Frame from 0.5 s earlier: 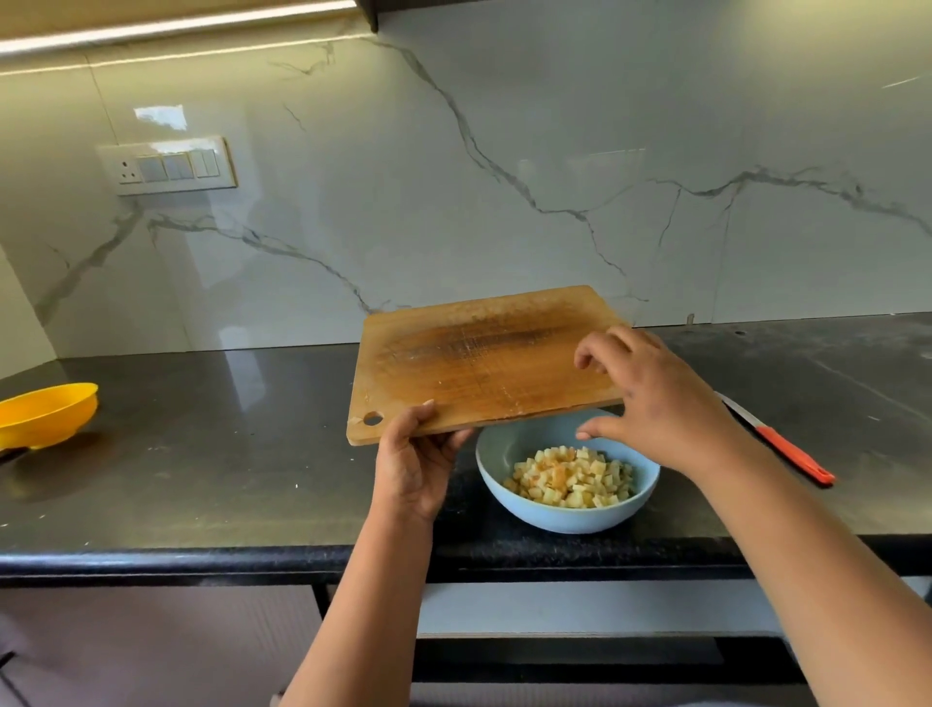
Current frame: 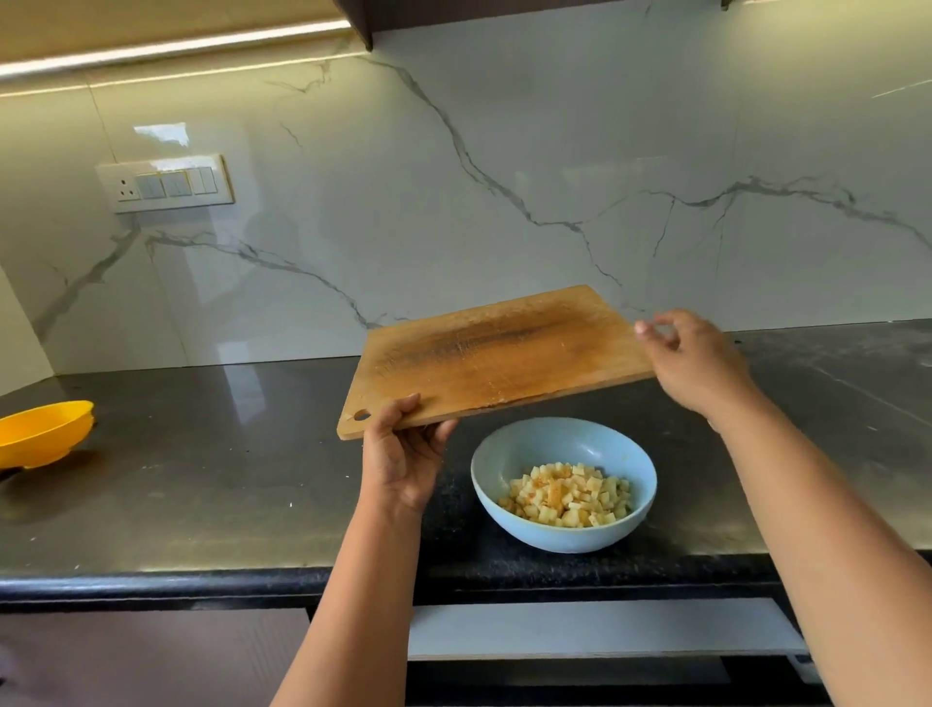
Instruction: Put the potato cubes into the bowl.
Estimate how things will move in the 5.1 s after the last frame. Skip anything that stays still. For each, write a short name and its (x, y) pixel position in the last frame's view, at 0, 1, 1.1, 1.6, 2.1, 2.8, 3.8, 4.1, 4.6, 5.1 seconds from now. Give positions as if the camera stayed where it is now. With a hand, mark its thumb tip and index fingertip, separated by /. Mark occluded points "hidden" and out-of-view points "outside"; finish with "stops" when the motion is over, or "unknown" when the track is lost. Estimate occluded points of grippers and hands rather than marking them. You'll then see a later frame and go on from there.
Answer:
wooden cutting board: (495, 359) (525, 394) (525, 395) (523, 405) stops
left hand: (424, 399)/(423, 392) (469, 408)/(410, 418) (471, 410)/(412, 427) (469, 426)/(419, 412) (487, 431)/(466, 434) (479, 441)/(482, 437) (488, 461)/(481, 441) (490, 434)/(492, 438) (565, 440)/(520, 403) (515, 422)/(458, 405)
right hand: (636, 321)/(647, 326) (616, 390)/(629, 405) (618, 391)/(638, 411) (624, 399)/(636, 388) (628, 427)/(611, 426) (542, 469)/(523, 496) (603, 442)/(569, 418) (595, 439)/(607, 420) (585, 438)/(583, 416) (599, 432)/(614, 410)

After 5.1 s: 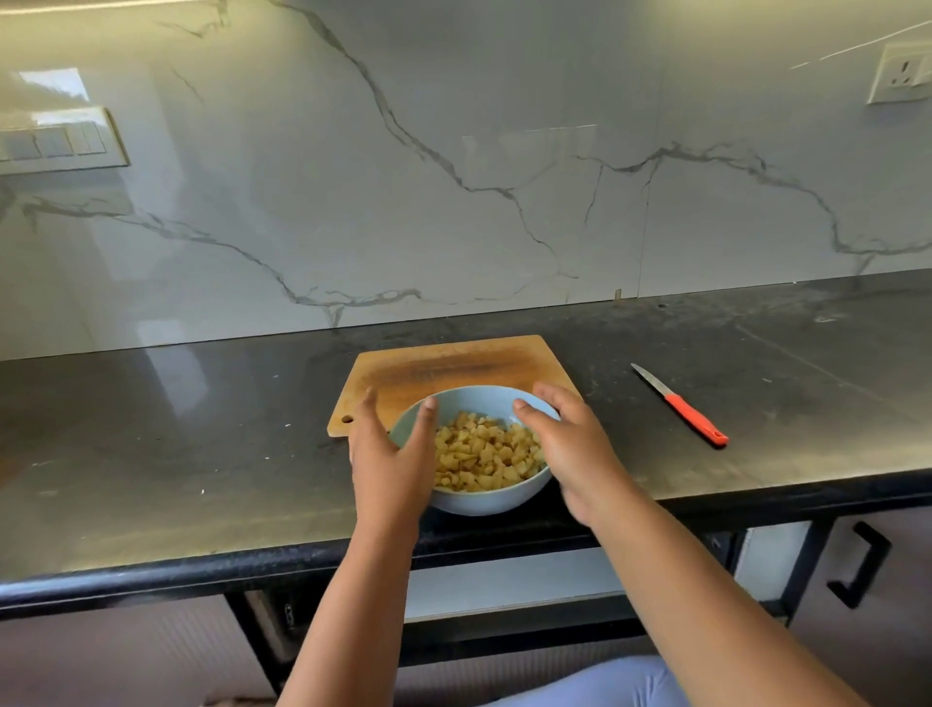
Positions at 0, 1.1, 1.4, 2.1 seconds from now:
wooden cutting board: (451, 375) (451, 375) (451, 375) (473, 392)
light blue bowl of potato cubes: (478, 449) (614, 324) stops
left hand: (430, 393)/(376, 378) (583, 319)/(566, 302) (503, 305)/(477, 296) (425, 420)/(354, 401)
right hand: (515, 398)/(533, 376) (657, 304)/(651, 295) (572, 320)/(569, 310) (559, 393)/(575, 406)

